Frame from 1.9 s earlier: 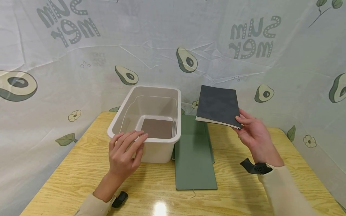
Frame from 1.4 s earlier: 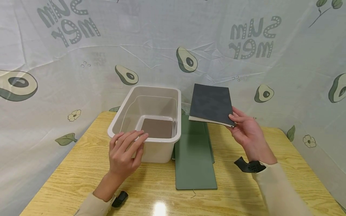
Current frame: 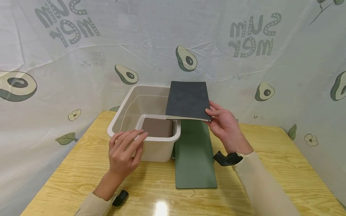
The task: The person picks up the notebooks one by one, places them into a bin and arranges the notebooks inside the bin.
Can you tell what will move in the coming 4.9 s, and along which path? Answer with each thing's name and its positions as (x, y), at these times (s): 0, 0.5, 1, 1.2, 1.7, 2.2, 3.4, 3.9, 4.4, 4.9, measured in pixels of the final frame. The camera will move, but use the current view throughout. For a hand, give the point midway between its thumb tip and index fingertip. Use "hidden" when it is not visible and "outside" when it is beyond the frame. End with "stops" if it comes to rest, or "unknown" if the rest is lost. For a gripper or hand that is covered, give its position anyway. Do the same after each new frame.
black notebook: (189, 101) (184, 100) (178, 99) (175, 98) (161, 99) (152, 100) (149, 106) (150, 113) (152, 116) (152, 126)
right hand: (204, 104) (199, 103) (194, 102) (190, 101) (174, 100) (164, 100) (159, 102) (159, 106) (154, 111) (153, 111)

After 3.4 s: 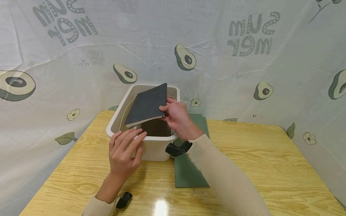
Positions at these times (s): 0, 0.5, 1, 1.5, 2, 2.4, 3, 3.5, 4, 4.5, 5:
black notebook: (148, 106) (149, 112) (151, 115) (151, 125) stops
right hand: (158, 102) (158, 105) (153, 111) (152, 111) (150, 108) (149, 104) (155, 107) (159, 107) (167, 107) (181, 108) (200, 111)

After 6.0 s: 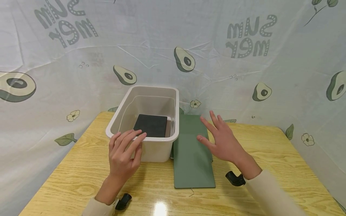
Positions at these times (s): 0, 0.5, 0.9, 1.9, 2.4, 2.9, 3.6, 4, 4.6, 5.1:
right hand: (196, 128) (188, 148) (185, 155) (189, 151) (205, 142) (211, 139) (206, 140) (203, 143) stops

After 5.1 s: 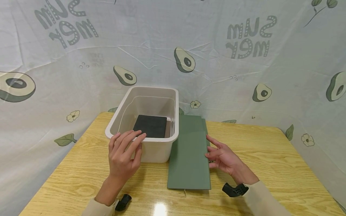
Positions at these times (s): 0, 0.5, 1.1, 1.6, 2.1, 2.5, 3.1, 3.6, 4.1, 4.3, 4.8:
green hardcover notebook: (190, 160) (191, 158) (198, 153) (202, 145) (205, 136) (207, 129) (207, 115) (206, 106) (204, 103) (202, 102) (190, 102)
right hand: (202, 144) (203, 144) (211, 139) (216, 134) (221, 126) (224, 119) (224, 106) (222, 99) (222, 96) (219, 95) (207, 95)

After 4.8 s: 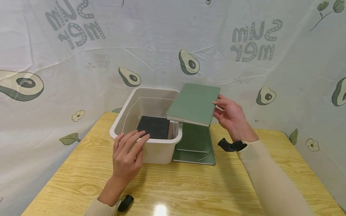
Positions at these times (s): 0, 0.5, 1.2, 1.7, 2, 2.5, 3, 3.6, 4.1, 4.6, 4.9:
green hardcover notebook: (195, 104) (184, 105) (168, 105) (159, 107) (155, 109) (154, 112) (159, 119) (158, 127) stops
right hand: (211, 97) (200, 96) (184, 96) (173, 97) (169, 98) (166, 101) (167, 103) (160, 100) (160, 98) (161, 106) (170, 108)

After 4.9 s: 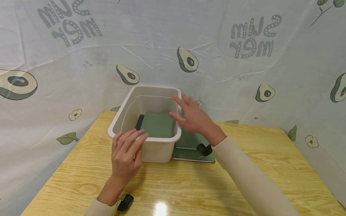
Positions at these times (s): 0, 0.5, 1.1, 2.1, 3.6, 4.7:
right hand: (169, 106) (184, 107) (201, 109) (194, 130) (192, 131) (203, 132)

